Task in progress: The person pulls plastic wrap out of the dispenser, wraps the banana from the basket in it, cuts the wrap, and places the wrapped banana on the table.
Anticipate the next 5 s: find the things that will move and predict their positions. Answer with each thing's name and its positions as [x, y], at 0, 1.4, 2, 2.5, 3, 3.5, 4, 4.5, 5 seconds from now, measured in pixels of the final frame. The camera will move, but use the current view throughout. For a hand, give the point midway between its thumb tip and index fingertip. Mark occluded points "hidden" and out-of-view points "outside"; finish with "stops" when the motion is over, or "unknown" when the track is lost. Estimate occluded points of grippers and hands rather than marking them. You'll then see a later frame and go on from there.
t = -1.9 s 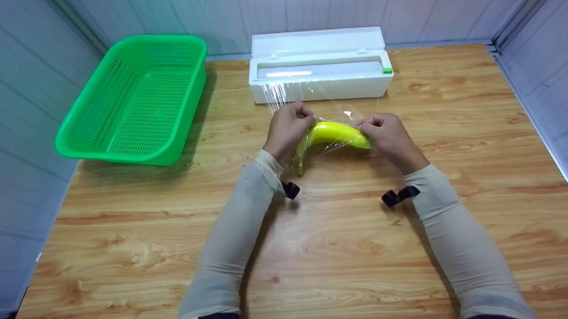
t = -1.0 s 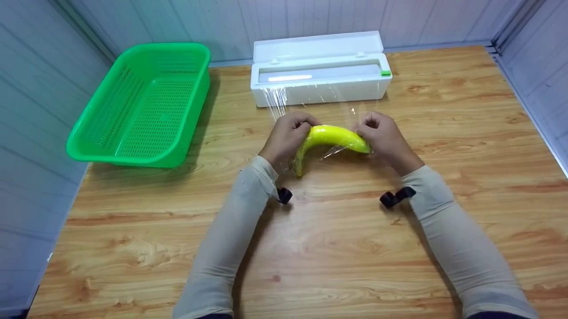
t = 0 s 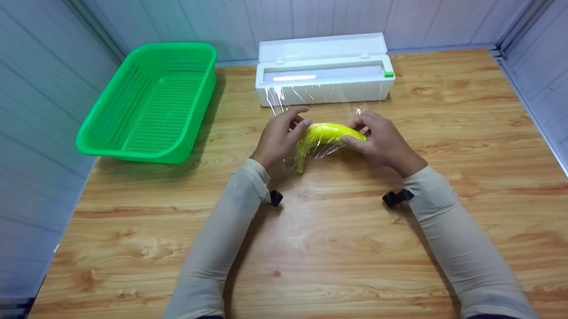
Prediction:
left hand: [307, 115] [282, 148] [286, 146] [286, 149] [289, 146] [291, 149] [291, 156] stops

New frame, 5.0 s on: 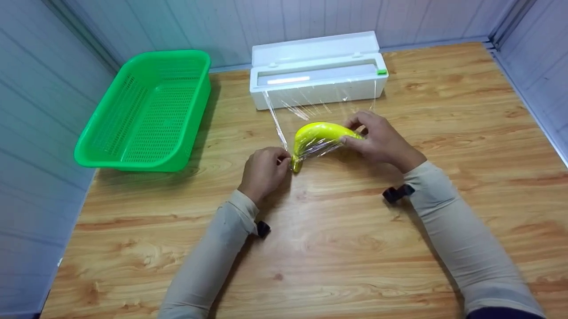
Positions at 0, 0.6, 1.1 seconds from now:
right hand: [340, 133] [365, 98] [378, 93]

